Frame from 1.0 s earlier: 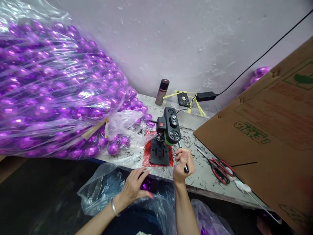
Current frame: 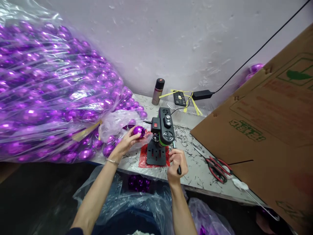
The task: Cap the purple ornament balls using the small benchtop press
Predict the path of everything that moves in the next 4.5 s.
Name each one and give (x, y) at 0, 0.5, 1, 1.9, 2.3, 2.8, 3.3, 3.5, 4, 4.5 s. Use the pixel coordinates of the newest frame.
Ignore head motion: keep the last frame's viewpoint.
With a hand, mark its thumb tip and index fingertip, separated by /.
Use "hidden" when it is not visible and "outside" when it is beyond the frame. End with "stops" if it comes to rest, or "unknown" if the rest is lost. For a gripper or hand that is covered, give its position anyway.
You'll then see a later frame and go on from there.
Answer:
black press lever handle: (179, 169) (180, 169) (179, 170) (177, 171) (176, 171) (184, 165) (179, 169) (179, 170) (178, 169) (182, 166)
purple ornament ball: (139, 133) (149, 148) (156, 151) (158, 149) (158, 150) (157, 150) (128, 196) hidden hidden hidden
purple ornament ball: hidden hidden hidden hidden hidden hidden hidden (134, 124) (132, 125) (143, 149)
left hand: (141, 133)/(142, 127) (153, 150)/(147, 141) (158, 156)/(153, 146) (160, 155)/(156, 144) (161, 155)/(157, 144) (160, 156)/(156, 144) (135, 138)/(136, 134) (134, 126)/(134, 122) (137, 127)/(135, 122) (139, 145)/(142, 143)

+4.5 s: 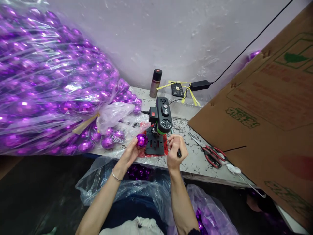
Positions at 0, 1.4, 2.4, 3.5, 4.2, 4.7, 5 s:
black press lever handle: (179, 152) (182, 151) (173, 158) (177, 155) stops
purple ornament ball: (142, 140) (156, 140) (157, 140) hidden hidden hidden hidden
purple ornament ball: hidden hidden hidden hidden (121, 120) (136, 149) (141, 145)
left hand: (138, 136)/(141, 135) (157, 145)/(154, 135) (158, 145)/(155, 135) (121, 118)/(122, 118) (125, 122)/(122, 116) (135, 144)/(138, 143) (146, 145)/(142, 139)
right hand: (177, 138)/(168, 148) (176, 136)/(169, 146) (173, 148)/(165, 151) (175, 141)/(167, 147) stops

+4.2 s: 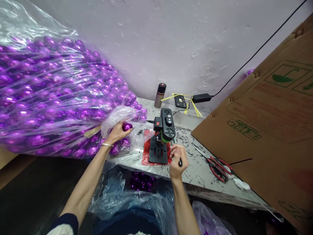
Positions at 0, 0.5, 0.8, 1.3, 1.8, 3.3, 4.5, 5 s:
black press lever handle: (180, 162) (181, 162) (181, 162) (185, 157) (184, 158) (180, 164) (181, 163) (186, 156)
purple ornament ball: (127, 127) (141, 155) (145, 152) (156, 150) (160, 149) (160, 149) hidden hidden
purple ornament ball: hidden hidden hidden (134, 128) (134, 128) (134, 128) (135, 135) (158, 148)
left hand: (131, 129)/(129, 123) (139, 151)/(142, 150) (150, 153)/(146, 146) (159, 153)/(155, 144) (162, 154)/(159, 142) (163, 153)/(159, 143) (133, 132)/(135, 133) (162, 154)/(157, 143)
right hand: (179, 149)/(170, 153) (178, 149)/(170, 155) (178, 149)/(170, 155) (181, 143)/(174, 152) (179, 144)/(173, 152) (179, 151)/(171, 157) (180, 149)/(171, 156) (182, 141)/(175, 152)

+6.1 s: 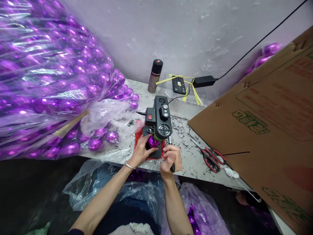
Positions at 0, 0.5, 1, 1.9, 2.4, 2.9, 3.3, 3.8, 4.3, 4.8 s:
black press lever handle: (172, 166) (175, 168) (172, 167) (178, 165) (176, 165) (175, 166) (176, 165) (184, 159) (184, 159) (181, 161)
purple ornament ball: (154, 142) (154, 142) (154, 142) (146, 164) hidden hidden hidden hidden hidden hidden
purple ornament ball: hidden hidden hidden hidden hidden (131, 111) (126, 128) (139, 144) (145, 139) (151, 144)
left hand: (156, 147)/(153, 135) (156, 148)/(153, 135) (156, 147)/(153, 136) (150, 171)/(150, 156) unknown
right hand: (172, 153)/(163, 157) (172, 153)/(163, 158) (172, 155)/(162, 158) (176, 148)/(166, 155) (174, 150)/(165, 158) (173, 151)/(164, 158) (175, 150)/(165, 158) (180, 141)/(170, 154) (180, 141)/(170, 153) (178, 144)/(169, 155)

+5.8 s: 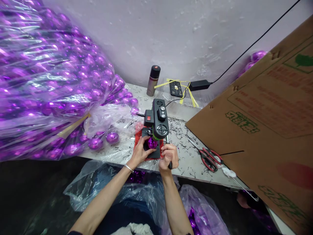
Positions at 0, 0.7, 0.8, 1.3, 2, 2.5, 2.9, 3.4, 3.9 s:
black press lever handle: (170, 164) (170, 163) (174, 162) (173, 162) (171, 162) (173, 161) (180, 157) (177, 159) (173, 162)
purple ornament ball: (153, 143) (152, 144) (151, 145) (138, 192) hidden hidden hidden hidden hidden
purple ornament ball: hidden (132, 113) (132, 113) (132, 113) (133, 112) (129, 113) (139, 141) (150, 143) (152, 144)
left hand: (155, 148)/(149, 138) (155, 148)/(150, 137) (155, 148)/(150, 137) (131, 131)/(133, 129) (138, 117)/(134, 107) (135, 114)/(132, 113) (138, 137)/(140, 135) (153, 147)/(148, 135) (154, 147)/(151, 136)
right hand: (168, 153)/(160, 156) (170, 151)/(162, 156) (173, 147)/(164, 154) (171, 148)/(162, 154) (170, 149)/(162, 156) (172, 146)/(164, 155) (176, 139)/(168, 152) (174, 142)/(166, 153) (171, 148)/(162, 155)

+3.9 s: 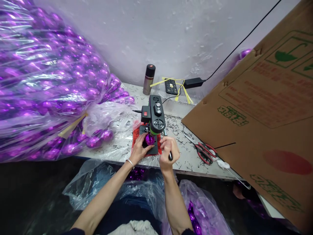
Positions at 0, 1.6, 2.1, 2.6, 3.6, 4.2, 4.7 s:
black press lever handle: (170, 155) (170, 155) (169, 155) (169, 155) (173, 152) (175, 151) (174, 154)
purple ornament ball: (149, 140) (135, 167) hidden hidden hidden hidden hidden
purple ornament ball: hidden hidden hidden (121, 115) (143, 141) (148, 138) (150, 140)
left hand: (152, 144)/(148, 133) (136, 150)/(132, 136) (128, 108)/(125, 104) (127, 114)/(123, 117) (148, 143)/(144, 135) (151, 143)/(148, 132) (153, 146)/(148, 135)
right hand: (167, 143)/(159, 149) (168, 141)/(160, 149) (167, 142)/(159, 149) (166, 143)/(159, 150) (170, 137)/(162, 147) (170, 136)/(163, 146) (169, 140)/(161, 147)

